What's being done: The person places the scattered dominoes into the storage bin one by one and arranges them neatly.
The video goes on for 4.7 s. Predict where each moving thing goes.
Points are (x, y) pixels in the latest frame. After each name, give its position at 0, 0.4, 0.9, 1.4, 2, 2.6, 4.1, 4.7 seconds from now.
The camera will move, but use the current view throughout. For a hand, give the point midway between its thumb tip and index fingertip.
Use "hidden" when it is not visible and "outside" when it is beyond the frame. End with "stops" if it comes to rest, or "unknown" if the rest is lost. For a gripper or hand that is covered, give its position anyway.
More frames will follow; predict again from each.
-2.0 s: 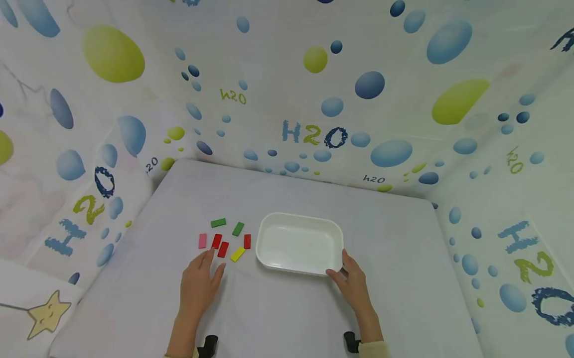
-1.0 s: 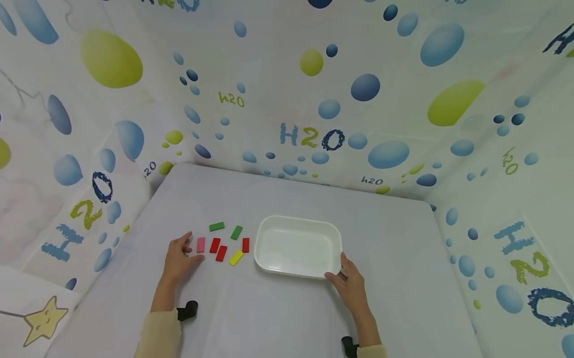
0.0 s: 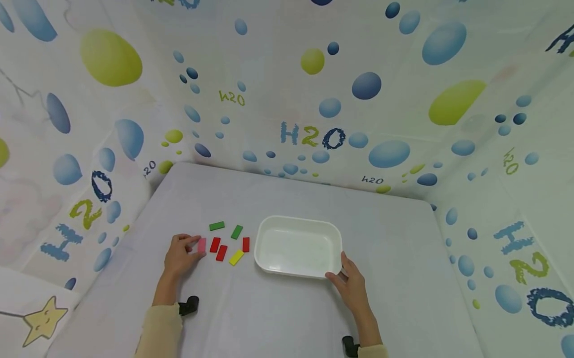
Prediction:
pink domino: (202, 245) (202, 245) (195, 244) (207, 231) (253, 222) (291, 229) (328, 250) (326, 254)
left hand: (195, 245) (195, 245) (189, 243) (198, 231) (247, 222) (285, 228) (319, 249) (318, 255)

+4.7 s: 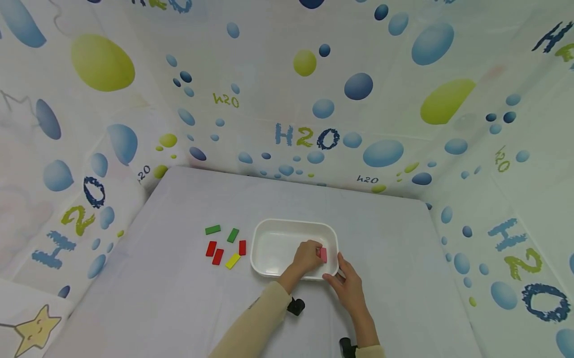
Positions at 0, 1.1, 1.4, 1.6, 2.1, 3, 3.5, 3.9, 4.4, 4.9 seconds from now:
left hand: (314, 256) (310, 234) (278, 224) (250, 221) (200, 232) (201, 249) stops

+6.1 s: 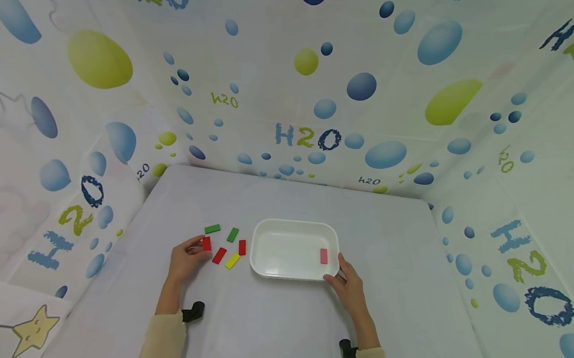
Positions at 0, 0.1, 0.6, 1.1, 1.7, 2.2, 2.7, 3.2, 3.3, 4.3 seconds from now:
red domino: (207, 244) (209, 242) (231, 234) (264, 232) (301, 239) (312, 249) (317, 253) stops
left hand: (200, 244) (203, 242) (225, 234) (258, 232) (294, 238) (304, 248) (309, 255) (308, 259) (308, 260) (262, 231)

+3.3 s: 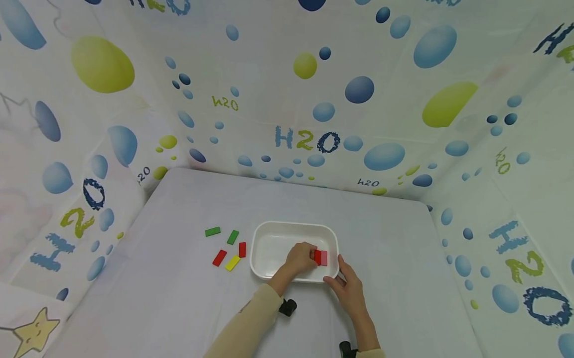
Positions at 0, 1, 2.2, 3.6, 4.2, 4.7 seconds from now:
left hand: (308, 262) (262, 233) (202, 259) (214, 259) stops

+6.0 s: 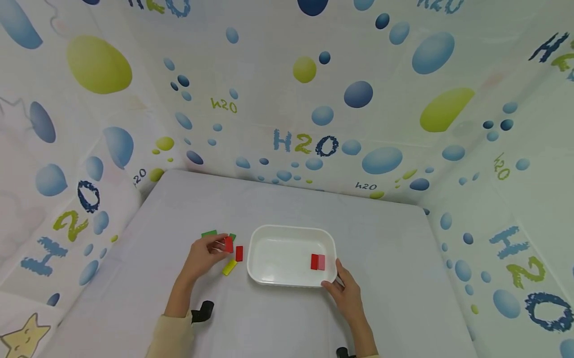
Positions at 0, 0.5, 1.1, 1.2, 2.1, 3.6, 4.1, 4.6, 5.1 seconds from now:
red domino: (229, 245) (268, 239) (298, 247) (300, 249) (307, 258) (310, 262) stops
left hand: (221, 244) (261, 239) (290, 247) (293, 249) (298, 257) (294, 243) (235, 239) (213, 262) (213, 265)

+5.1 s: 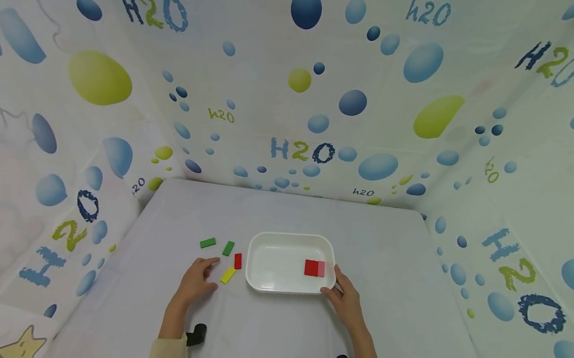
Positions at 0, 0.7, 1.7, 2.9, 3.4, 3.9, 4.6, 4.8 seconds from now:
yellow domino: (229, 275) (229, 275) (230, 273) (227, 253) (245, 246) (270, 245) (296, 254) (298, 256)
left hand: (211, 272) (220, 272) (224, 273) (221, 254) (239, 247) (265, 245) (289, 254) (290, 256)

